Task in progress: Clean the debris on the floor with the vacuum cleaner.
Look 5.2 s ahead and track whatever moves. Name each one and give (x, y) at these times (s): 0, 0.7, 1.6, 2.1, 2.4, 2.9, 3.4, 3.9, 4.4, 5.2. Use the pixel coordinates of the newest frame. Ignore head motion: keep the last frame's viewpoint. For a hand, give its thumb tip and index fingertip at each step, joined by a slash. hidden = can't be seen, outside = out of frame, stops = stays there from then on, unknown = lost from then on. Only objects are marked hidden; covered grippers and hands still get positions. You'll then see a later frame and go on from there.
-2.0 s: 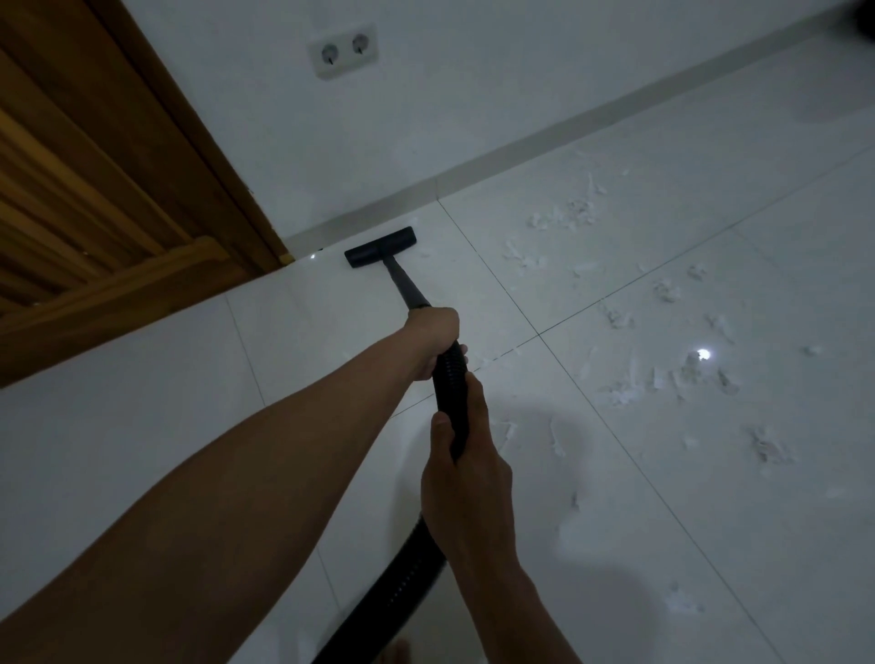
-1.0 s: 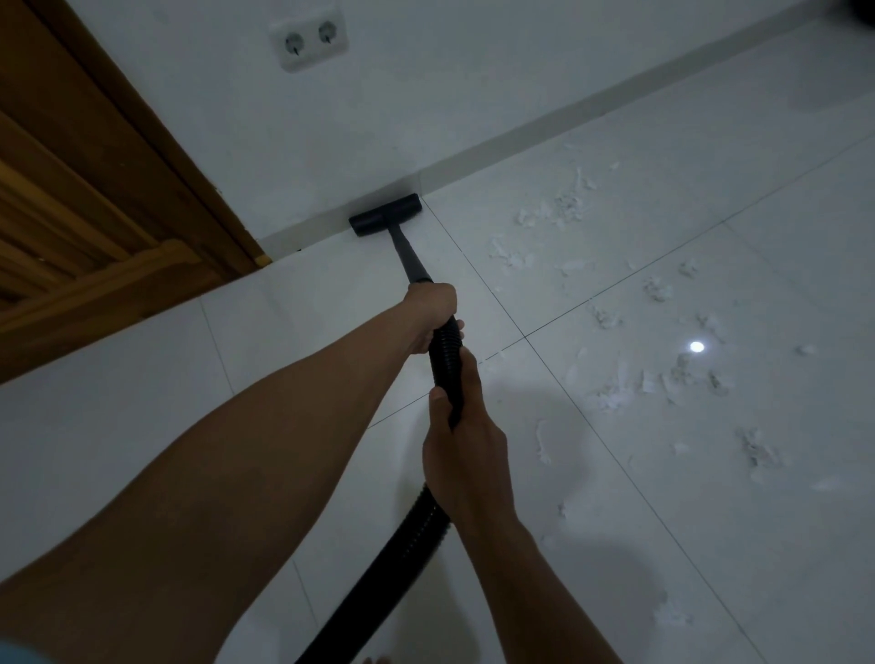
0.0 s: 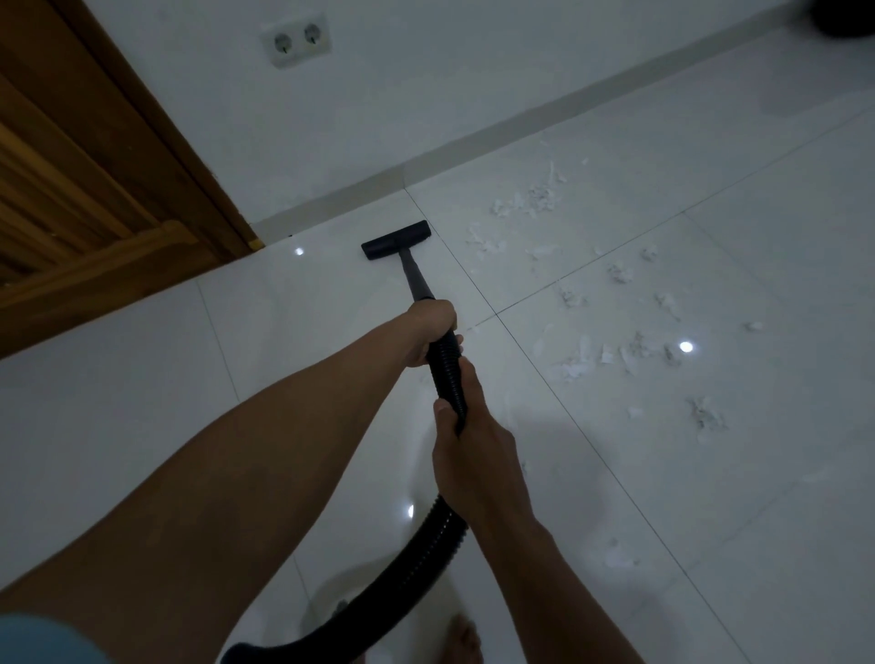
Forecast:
black vacuum cleaner hose with wand and floor nozzle: (444, 361) (480, 445) (500, 504) (577, 583) (613, 611) (603, 586) (605, 587) (629, 639) outside outside
left hand: (454, 332)/(452, 331) (496, 400)/(481, 391) (509, 453)/(473, 405) (573, 515)/(520, 459) (601, 536)/(543, 480) (593, 513)/(540, 457) (596, 516)/(545, 465) (617, 561)/(567, 505) (611, 628)/(558, 555) outside/(566, 632)
right hand: (442, 399)/(465, 349) (479, 502)/(495, 446) (501, 575)/(529, 503) outside/(619, 596) outside/(666, 630) outside/(655, 593) outside/(659, 596) outside/(688, 660) outside outside

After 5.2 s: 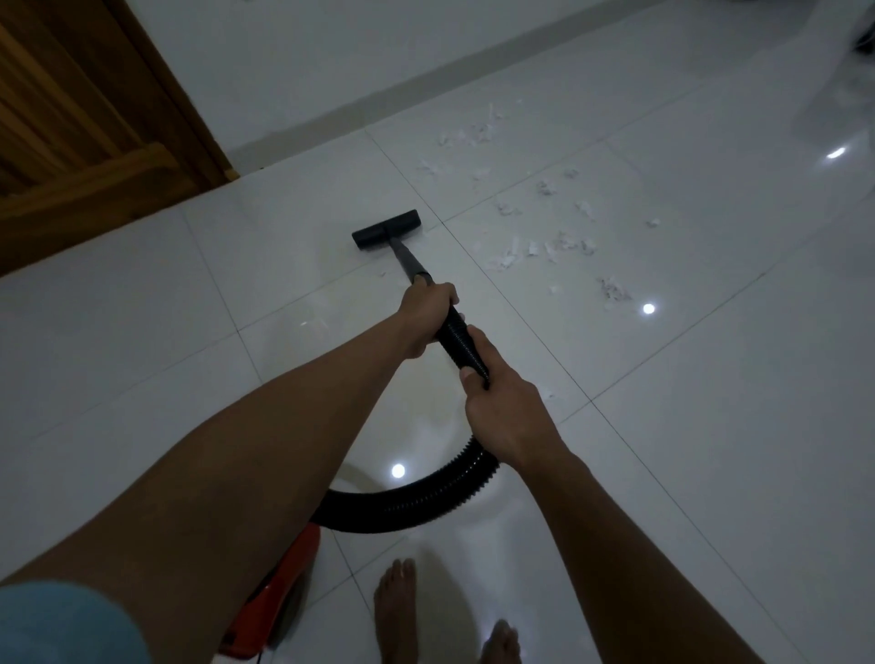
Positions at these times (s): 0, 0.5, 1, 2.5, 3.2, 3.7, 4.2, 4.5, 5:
black vacuum cleaner hose with wand and floor nozzle: (455, 335) (482, 360) (470, 359) (502, 479) (509, 617) outside outside outside outside
left hand: (455, 301)/(434, 285) (480, 324)/(465, 309) (469, 322)/(448, 304) (497, 431)/(468, 400) (508, 545)/(480, 497) (556, 634)/(514, 561) (563, 636)/(527, 572) (549, 616)/(515, 555) (561, 631)/(524, 565)
right hand: (469, 365)/(475, 317) (500, 392)/(502, 342) (493, 395)/(493, 344) (534, 543)/(532, 476) outside/(548, 633) outside outside outside outside

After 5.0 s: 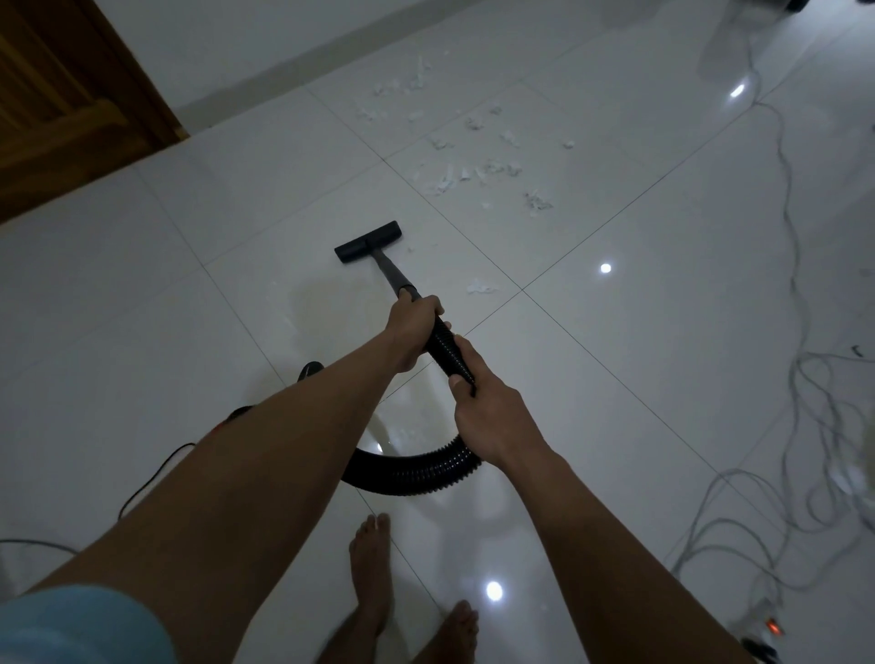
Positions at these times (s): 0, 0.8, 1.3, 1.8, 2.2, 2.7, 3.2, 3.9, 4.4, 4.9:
black vacuum cleaner hose with wand and floor nozzle: (443, 346) (478, 404) (458, 463) (445, 513) (459, 525) (499, 534) (521, 480) (527, 408) (516, 351) (508, 291)
left hand: (441, 312)/(422, 296) (477, 363)/(459, 343) (468, 414)/(454, 386) (464, 458)/(454, 415) (482, 469)/(472, 420) (517, 481)/(500, 427) (531, 430)/(508, 390) (529, 364)/(500, 337) (515, 313)/(486, 296) (504, 261)/(479, 248)
right hand: (460, 374)/(460, 328) (496, 446)/(502, 391) (464, 524)/(481, 460) (438, 586)/(467, 522) (448, 606)/(480, 542) (497, 612)/(526, 548) (533, 541)/(554, 482) (517, 463)/(554, 414) (534, 387)/(545, 352) (529, 309)/(532, 280)

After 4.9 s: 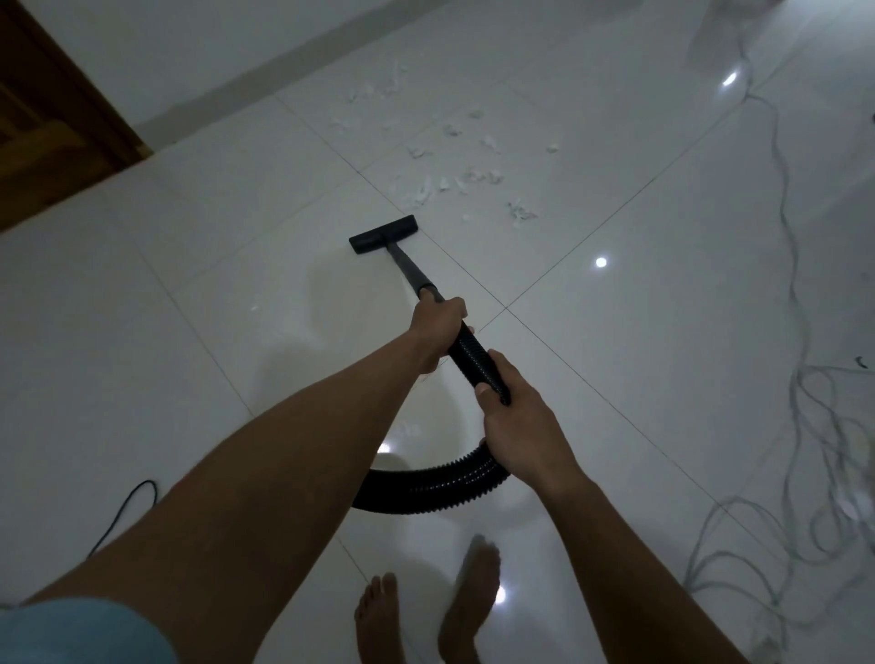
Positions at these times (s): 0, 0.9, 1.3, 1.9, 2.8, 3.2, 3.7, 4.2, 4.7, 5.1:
black vacuum cleaner hose with wand and floor nozzle: (468, 350) (422, 207) (383, 156) (359, 104) (293, 50) (292, 40) (285, 19) outside (313, 0) outside
left hand: (465, 313)/(439, 294) (418, 183)/(393, 179) (381, 135)/(362, 137) (355, 88)/(335, 94) (296, 36)/(287, 47) (294, 26)/(286, 34) (292, 7)/(289, 16) outside outside outside
right hand: (486, 382)/(491, 343) (433, 210)/(435, 188) (392, 155)/(394, 138) (368, 95)/(368, 82) (289, 47)/(300, 31) (276, 49)/(293, 24) (270, 10)/outside outside outside outside

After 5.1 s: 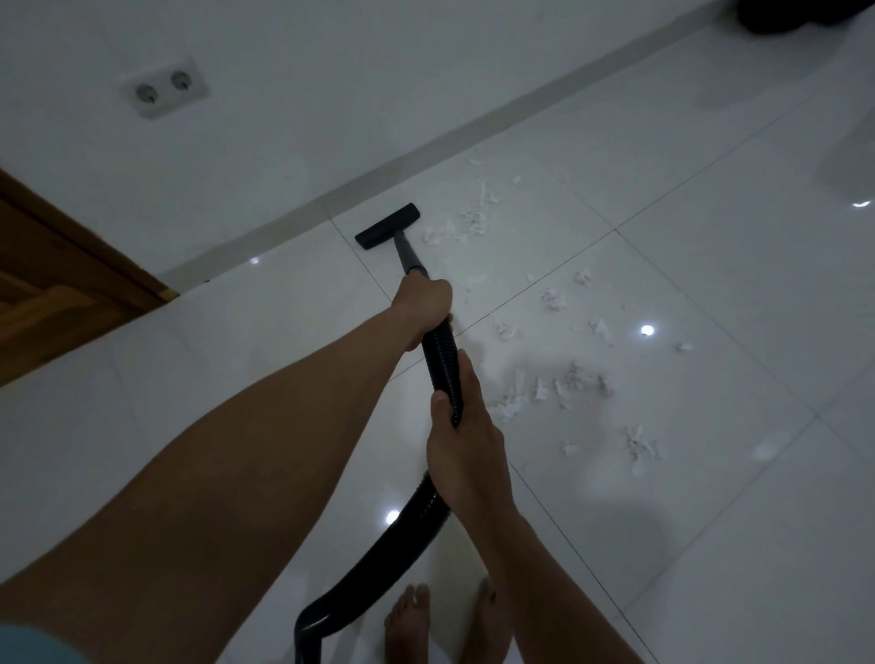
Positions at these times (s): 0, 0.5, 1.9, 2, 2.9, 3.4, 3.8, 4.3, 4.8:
black vacuum cleaner hose with wand and floor nozzle: (439, 345) (440, 375) (497, 425) (500, 435) (533, 466) (546, 451) (578, 470) (649, 521) (709, 617)
left hand: (441, 295)/(434, 286) (445, 320)/(435, 309) (496, 379)/(473, 354) (500, 387)/(481, 366) (526, 401)/(517, 387) (529, 390)/(532, 393) (562, 407)/(558, 403) (622, 453)/(598, 434) (671, 522)/(659, 508)
right hand: (439, 388)/(461, 344) (449, 423)/(460, 376) (544, 511)/(549, 451) (549, 521)/(552, 462) (590, 554)/(587, 494) (603, 533)/(596, 477) (648, 557)/(637, 497) (747, 631)/(725, 559) outside

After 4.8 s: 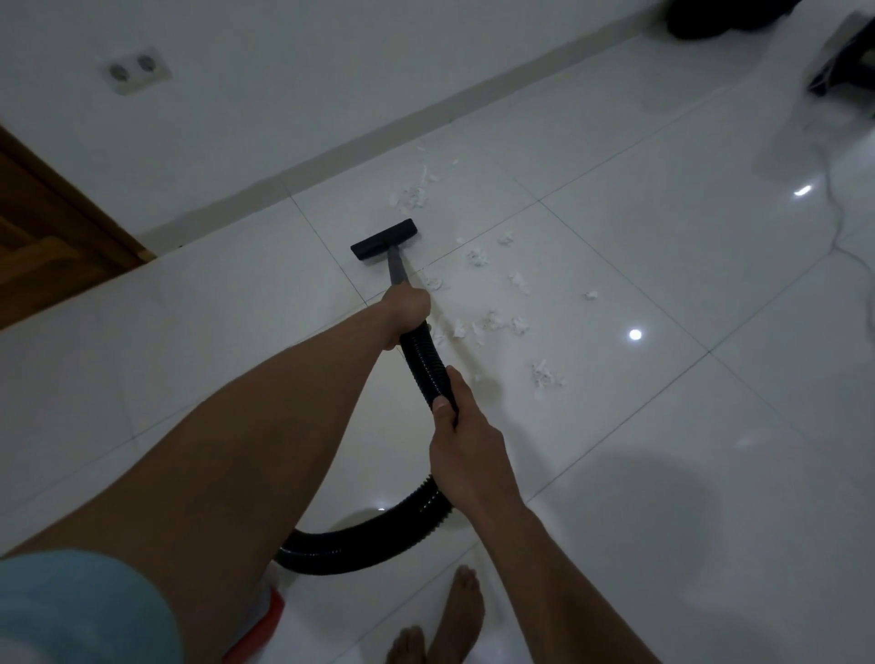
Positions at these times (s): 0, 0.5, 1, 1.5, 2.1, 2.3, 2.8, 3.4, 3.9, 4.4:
black vacuum cleaner hose with wand and floor nozzle: (420, 349) (443, 387) (491, 422) (539, 477) (538, 516) (537, 524) (547, 581) outside outside outside
left hand: (423, 310)/(421, 306) (443, 345)/(440, 340) (482, 374)/(471, 364) (521, 419)/(512, 409) (527, 455)/(514, 442) (525, 459)/(506, 442) (531, 503)/(517, 488) (562, 573)/(543, 546) (614, 661)/(583, 615) outside
right hand: (443, 395)/(450, 357) (476, 438)/(479, 399) (539, 481)/(534, 434) (599, 556)/(589, 500) (603, 613)/(593, 551) (606, 628)/(594, 560) outside/(610, 622) outside outside outside

